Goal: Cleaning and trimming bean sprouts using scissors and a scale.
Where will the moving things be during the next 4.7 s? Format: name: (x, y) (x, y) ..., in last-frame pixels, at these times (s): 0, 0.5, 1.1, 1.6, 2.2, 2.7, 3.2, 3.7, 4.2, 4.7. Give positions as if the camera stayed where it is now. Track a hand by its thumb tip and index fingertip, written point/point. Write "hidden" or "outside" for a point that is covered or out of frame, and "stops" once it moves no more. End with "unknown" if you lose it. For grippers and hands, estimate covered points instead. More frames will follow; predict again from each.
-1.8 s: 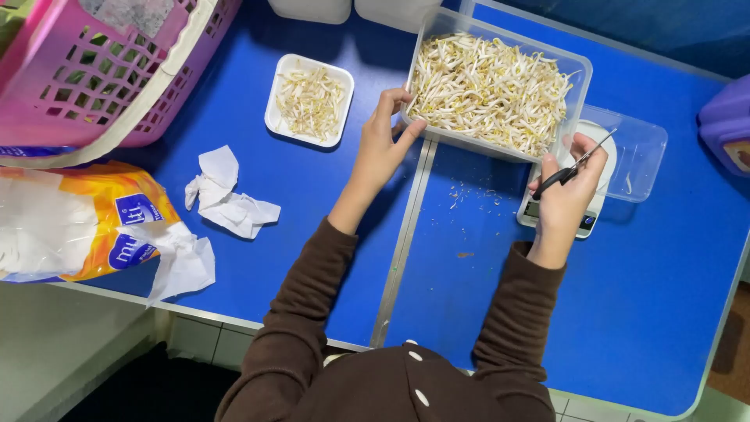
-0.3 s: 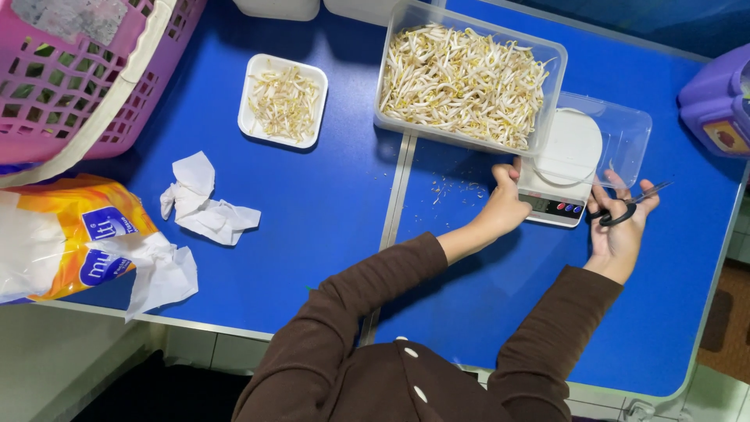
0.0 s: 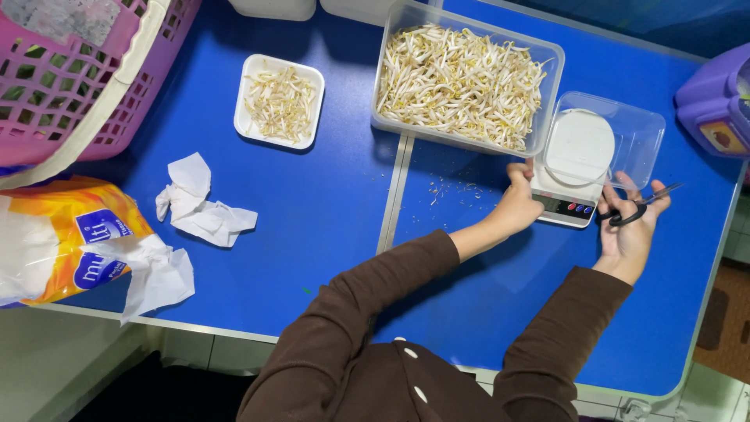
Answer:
large clear tub of bean sprouts: (465, 82) (465, 82) (464, 79) (487, 71) (493, 55) (491, 48) (490, 62) stops
black-handled scissors: (637, 206) (686, 238) (552, 155) (576, 149) (590, 108) (596, 92) (659, 106) (697, 179) (644, 197) (637, 212)
white digital kitchen scale: (572, 169) (553, 190) stops
small clear plastic container: (606, 141) (616, 142) (616, 142) (616, 142) (616, 142) (616, 142) (616, 142) (616, 142) (601, 154) (594, 169)
left hand: (532, 206)/(529, 177) (469, 204)/(457, 201) (381, 104)/(369, 111) (410, 93)/(392, 96) (416, 69)/(399, 74) (418, 66)/(398, 72) (424, 86)/(402, 85) (520, 151)/(510, 143) (530, 150)/(526, 158) (532, 173)/(527, 177)
right hand: (613, 200)/(652, 186) (683, 226)/(710, 213) (528, 138)/(559, 118) (550, 127)/(581, 117) (561, 89)/(591, 81) (562, 75)/(596, 62) (628, 84)/(663, 73) (704, 153)/(698, 148) (672, 188)/(654, 163) (666, 201)/(643, 175)

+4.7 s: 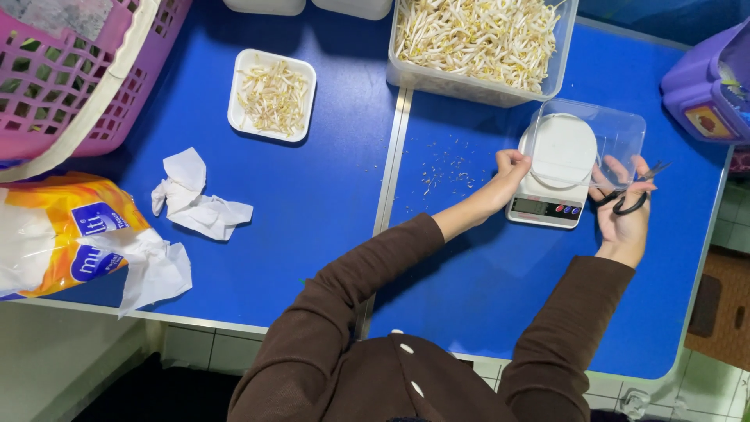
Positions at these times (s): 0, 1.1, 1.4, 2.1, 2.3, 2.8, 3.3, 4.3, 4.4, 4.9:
black-handled scissors: (630, 193) (656, 194) (696, 186) (487, 37) (482, 33) (491, 60) (479, 46) (654, 171) (653, 171) (671, 175)
left hand: (525, 156)/(521, 162) (530, 147)/(521, 144) (445, 129)/(451, 132) (376, 102)/(384, 110) stops
right hand: (658, 180)/(636, 157) (667, 181)/(668, 159) (686, 157)/(722, 147) (511, 42)/(505, 10) (504, 35)/(500, 15) (481, 52)/(506, 3) (501, 53)/(493, 20) (625, 173)/(648, 147) (627, 174)/(648, 146) (642, 172)/(668, 149)

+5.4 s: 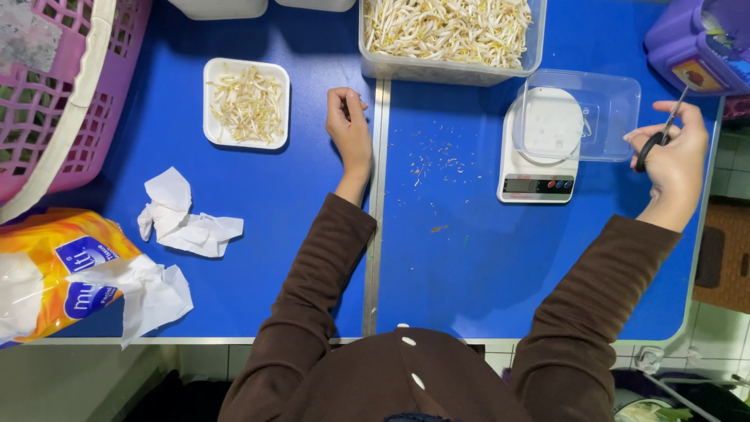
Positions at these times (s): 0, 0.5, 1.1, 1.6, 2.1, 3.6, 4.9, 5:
black-handled scissors: (661, 135) (647, 136) (642, 140) (688, 144) (631, 144) (641, 142) (633, 143) (633, 142)
small clear plastic container: (580, 116) (569, 117) (563, 120) (563, 119) (563, 120) (573, 116) (566, 121) (562, 120)
right hand: (630, 137)/(655, 110) (621, 137)/(643, 111) (614, 136)/(635, 116) (663, 132)/(690, 116) (596, 142)/(624, 120) (611, 143)/(633, 120) (606, 146)/(625, 121) (603, 144)/(623, 122)

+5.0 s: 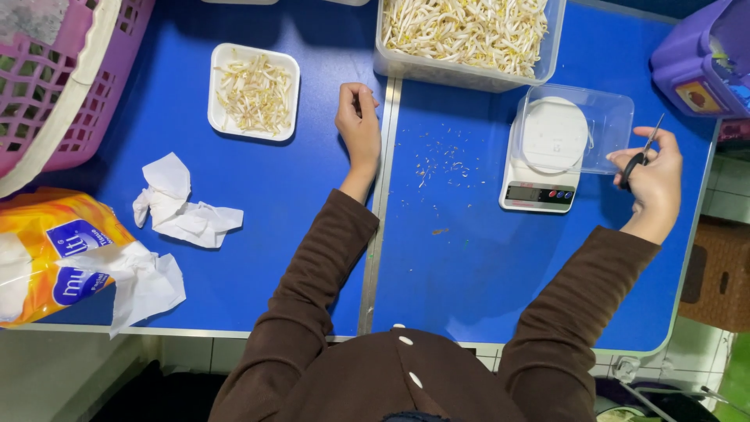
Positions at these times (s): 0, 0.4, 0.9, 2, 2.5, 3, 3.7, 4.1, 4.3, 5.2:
black-handled scissors: (642, 155) (638, 155) (643, 160) (637, 158) (676, 170) (669, 229) (637, 219) (632, 217) (653, 221) hidden
small clear plastic container: (574, 129) (571, 130) (572, 129) (571, 130) (617, 115) (688, 164) (655, 160) (646, 158) (652, 162) (652, 162)
right hand: (613, 155)/(634, 134) (609, 156)/(631, 135) (617, 150)/(639, 138) (608, 156)/(630, 135) (650, 166)/(677, 148) (658, 230)/(676, 219) (628, 211)/(638, 205) (630, 203)/(634, 207) (651, 199)/(659, 206) unknown

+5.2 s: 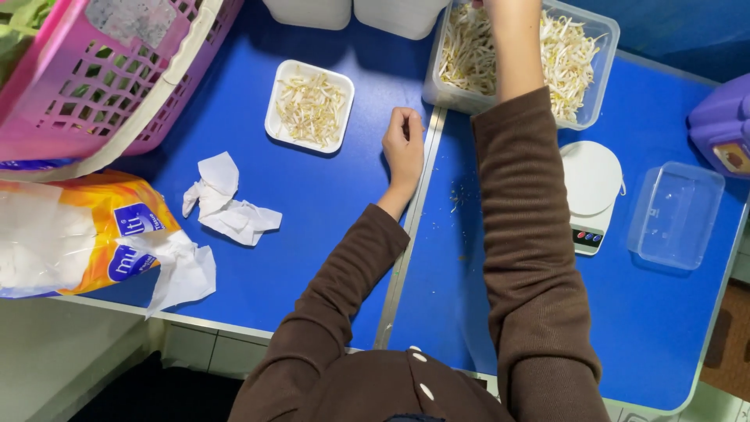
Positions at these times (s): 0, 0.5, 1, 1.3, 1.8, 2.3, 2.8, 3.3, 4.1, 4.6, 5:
black-handled scissors: hidden hidden (637, 48) (737, 168) (572, 208) (551, 204) (564, 207) (579, 207) (642, 217) (669, 211) (652, 207)
empty white foam tray: hidden hidden (543, 27) (681, 112) (518, 168) (505, 160) (504, 166) (514, 177) (593, 156) (614, 180) (600, 179)
left hand: (413, 115)/(417, 124) (413, 116)/(417, 125) (413, 119)/(419, 128) (414, 118)/(420, 128) (492, 167)/(494, 129) (467, 145)/(488, 128) (464, 160)/(493, 131) (479, 153)/(491, 139) (469, 145)/(465, 161) (394, 106)/(399, 130) (388, 103)/(396, 124)

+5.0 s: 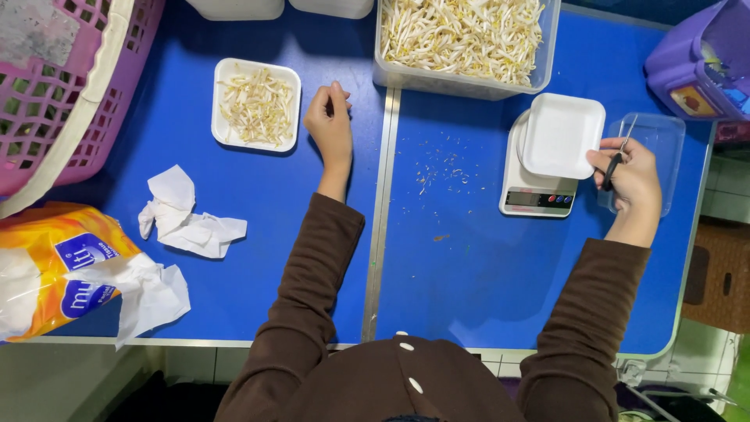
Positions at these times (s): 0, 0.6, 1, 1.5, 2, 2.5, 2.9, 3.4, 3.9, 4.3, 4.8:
black-handled scissors: (618, 157) (619, 160) (706, 174) (681, 155) (621, 148) (616, 145) (625, 141) (626, 140) (621, 140) stops
right hand: (587, 153)/(599, 147) (593, 151)/(600, 147) (685, 150)/(698, 147) (645, 140)/(664, 133) (592, 144)/(608, 135) (590, 144)/(603, 134) (594, 140)/(608, 128) (596, 138)/(609, 128) (591, 138)/(604, 128) stops

